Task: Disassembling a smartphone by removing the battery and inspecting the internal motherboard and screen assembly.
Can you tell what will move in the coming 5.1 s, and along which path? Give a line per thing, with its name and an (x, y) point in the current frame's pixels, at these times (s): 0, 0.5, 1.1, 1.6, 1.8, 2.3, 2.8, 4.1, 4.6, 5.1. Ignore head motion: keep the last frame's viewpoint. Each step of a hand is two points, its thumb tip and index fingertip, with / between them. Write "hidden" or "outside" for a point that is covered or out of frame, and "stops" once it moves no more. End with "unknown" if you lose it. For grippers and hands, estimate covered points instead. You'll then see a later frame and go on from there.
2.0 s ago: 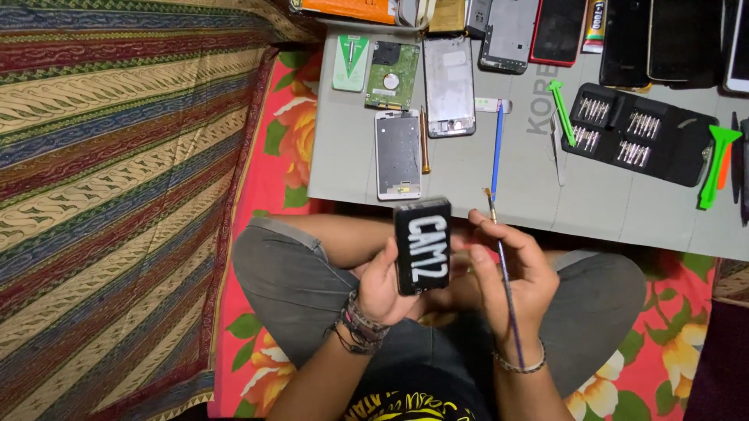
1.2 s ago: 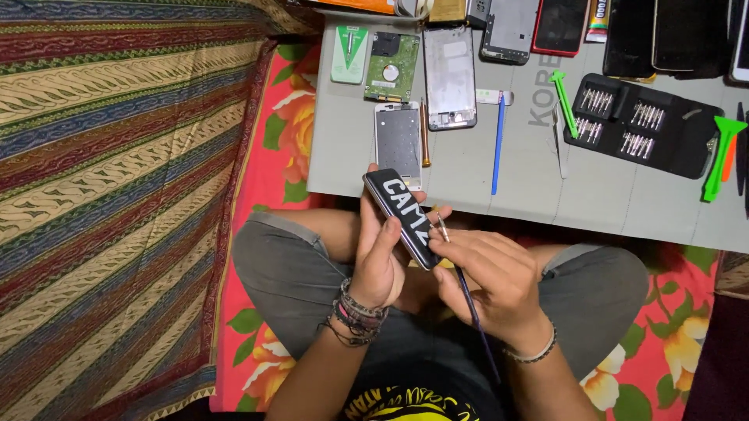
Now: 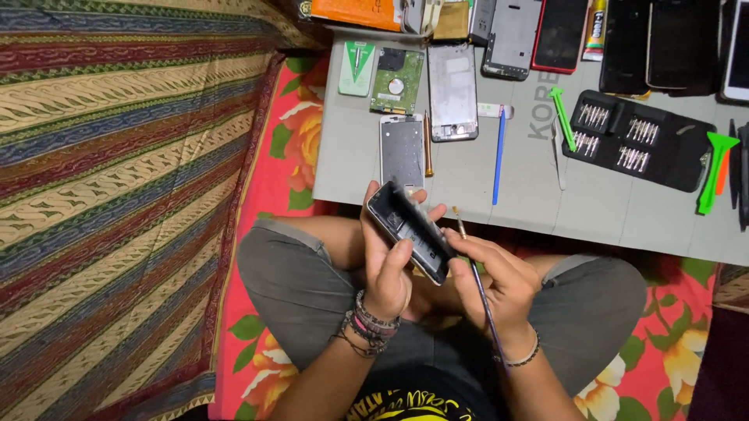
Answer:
black smartphone: (404, 234) (400, 221) (401, 217) (409, 206) (415, 202) (430, 201) (434, 205) (449, 240) (399, 227) (395, 228)
black phone back cover with white lettering: (421, 220) (477, 191) (474, 179) (469, 174) stops
white Mito phone battery: hidden (405, 234) (405, 230) (412, 219) (418, 216) (430, 218) (440, 222) (462, 215) (519, 205) (491, 196)
thin purple-handled paintbrush: (482, 295) (539, 269) (500, 238) (501, 268) (498, 280) (506, 287) (493, 273) (514, 244) (564, 239) (525, 235)
left hand: (405, 237)/(369, 182) (366, 209)/(394, 180) (363, 199)/(406, 181) (372, 190)/(414, 165) (382, 184)/(426, 155) (395, 183)/(444, 154) (398, 193)/(450, 160) (416, 223)/(452, 206) (362, 207)/(409, 190) (360, 207)/(407, 195)
right hand: (453, 258)/(452, 244) (514, 221)/(501, 214) (492, 209)/(499, 187) (469, 243)/(481, 214) (468, 265)/(477, 230) (475, 267)/(486, 243) (434, 271)/(484, 220) (495, 204)/(486, 197) (552, 201)/(541, 206) (499, 202)/(512, 194)

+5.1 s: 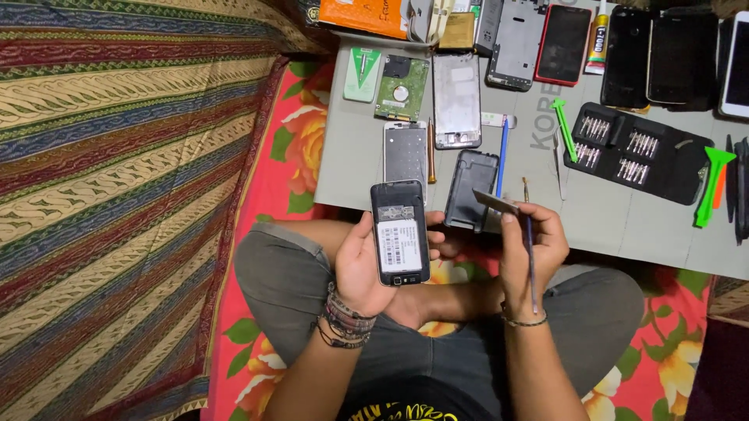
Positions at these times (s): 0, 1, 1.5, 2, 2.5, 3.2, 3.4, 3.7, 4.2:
black smartphone: (400, 233) (416, 237) (420, 236) (445, 265) (448, 260) (444, 258) (441, 255) (428, 246) (411, 229)
white Mito phone battery: (496, 203) (525, 193) stops
thin purple-handled paintbrush: (529, 243) (524, 239) (529, 261) (510, 260) (529, 262) (503, 259) (498, 261) (515, 259) (524, 242)
left hand: (366, 210)/(413, 200) (379, 213)/(434, 208) (384, 207)/(439, 204) (416, 239)/(463, 246) (419, 216)/(471, 238) (438, 237)/(440, 213) (429, 237)/(439, 222) (402, 219)/(438, 216) (373, 206)/(419, 198)
right hand: (503, 210)/(517, 202) (520, 207)/(514, 208) (502, 228)/(502, 217) (479, 231)/(468, 239) (506, 224)/(477, 237) (475, 239)/(459, 230) (464, 240)/(454, 224) (486, 240)/(479, 216) (499, 225)/(524, 196)

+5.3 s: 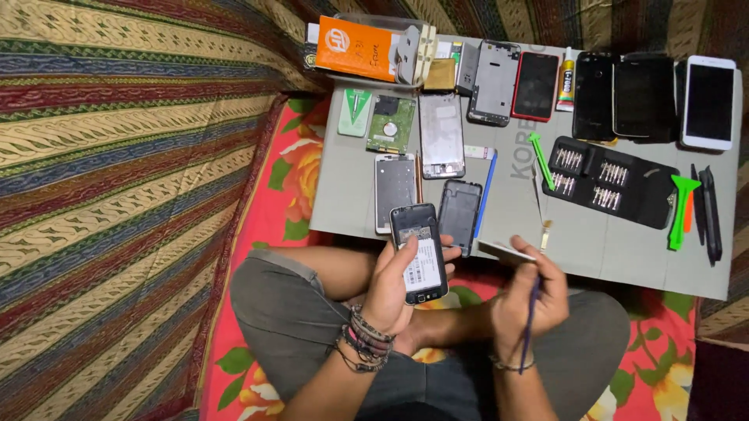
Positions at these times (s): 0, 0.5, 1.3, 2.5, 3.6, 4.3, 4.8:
black smartphone: (419, 253) (412, 243) (401, 243) (397, 247) (429, 258) (422, 267) (426, 254)
white Mito phone battery: (507, 251) (444, 257) (430, 251) (405, 262) (432, 272) (429, 280) (428, 266)
thin purple-handled paintbrush: (535, 296) (485, 311) (480, 297) (449, 322) (482, 293) (491, 331) (503, 323)
left hand: (411, 237)/(428, 229) (428, 253)/(430, 221) (408, 243)/(405, 216) (401, 253)/(405, 216) (433, 266)/(441, 230) (418, 264)/(428, 259) (435, 263)/(426, 294)
right hand: (533, 258)/(530, 252) (452, 284)/(462, 275) (444, 274)/(452, 257) (423, 302)/(418, 273) (443, 293)/(468, 237) (456, 298)/(454, 288) (464, 273)/(450, 297)

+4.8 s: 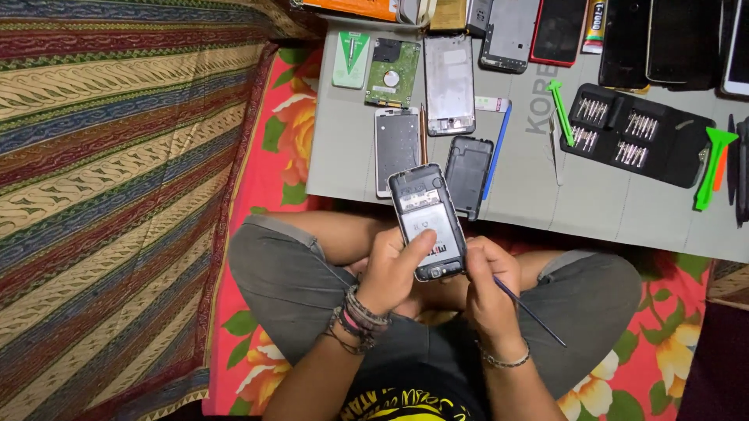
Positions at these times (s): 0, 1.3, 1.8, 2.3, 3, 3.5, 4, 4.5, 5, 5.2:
black smartphone: (428, 222) (438, 224) (427, 235) (439, 266) stops
thin purple-handled paintbrush: (510, 295) (520, 286) (523, 282) (508, 265) (512, 249) (506, 253) (508, 255) (503, 255) (516, 246) (511, 251)
left hand: (438, 231)/(428, 264) (438, 274)/(439, 226) (424, 236)/(427, 227) (439, 240)/(443, 234) (441, 253)/(434, 263) stops
right hand: (470, 242)/(454, 267) (481, 249)/(455, 245) (486, 247)/(468, 284) (463, 245)/(463, 226) (467, 221)/(460, 233) (456, 233)/(459, 227) (459, 235)/(461, 231) (463, 228)/(460, 230) (479, 215)/(458, 227) (467, 227)/(456, 236)

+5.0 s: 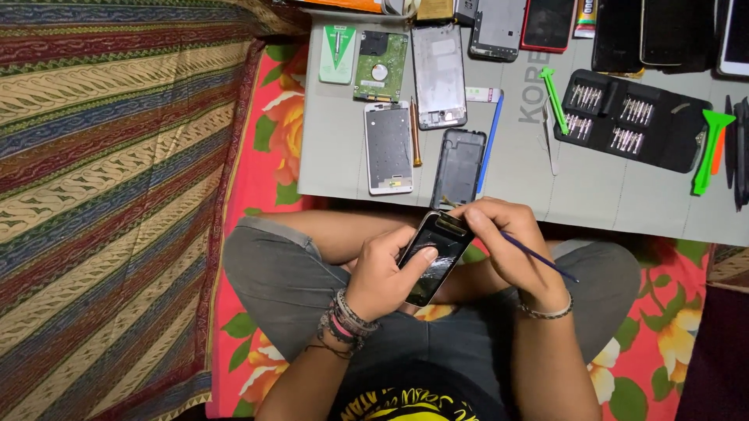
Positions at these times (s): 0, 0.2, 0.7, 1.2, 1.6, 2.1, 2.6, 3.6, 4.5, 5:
right hand: (471, 210)/(451, 223) (460, 222)/(450, 232) (459, 222)/(453, 220) (448, 235)/(456, 219) (451, 237)/(462, 215) (467, 227)/(466, 211) (467, 222)/(453, 214) (463, 220)/(450, 212) (452, 239)/(458, 201) (454, 237)/(461, 201)

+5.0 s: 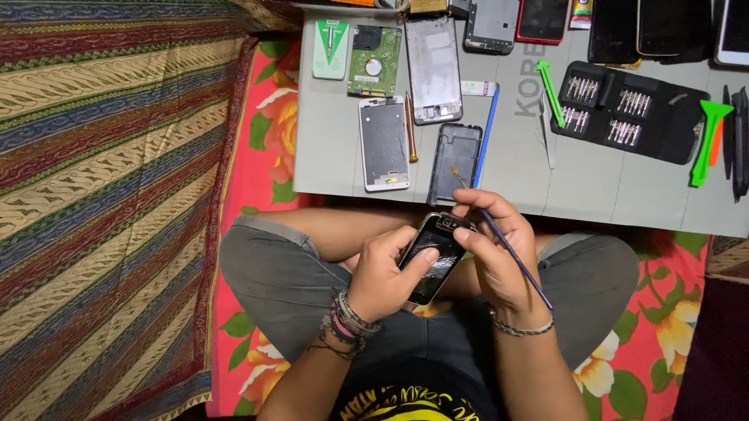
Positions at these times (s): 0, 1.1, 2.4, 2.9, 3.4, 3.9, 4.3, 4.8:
black smartphone: (434, 257) (412, 238) (421, 252) (414, 253) (331, 170) (330, 141) (332, 143) (323, 141)
thin purple-handled paintbrush: (501, 236) (507, 230) (483, 244) (481, 244) (476, 254) (475, 254) (471, 248) (456, 215)
left hand: (431, 248)/(426, 257) (410, 229)/(415, 227) (422, 240)/(416, 257) (418, 241)/(411, 256) (327, 160)/(314, 142) (330, 130)/(310, 109) (326, 131)/(307, 118) (333, 178)/(322, 165)
right hand: (451, 233)/(457, 196) (467, 219)/(465, 186) (447, 214)/(433, 214) (444, 220)/(431, 217) (438, 226)/(434, 209) (441, 233)/(436, 217) (445, 219)/(445, 197) (447, 193)/(439, 193)

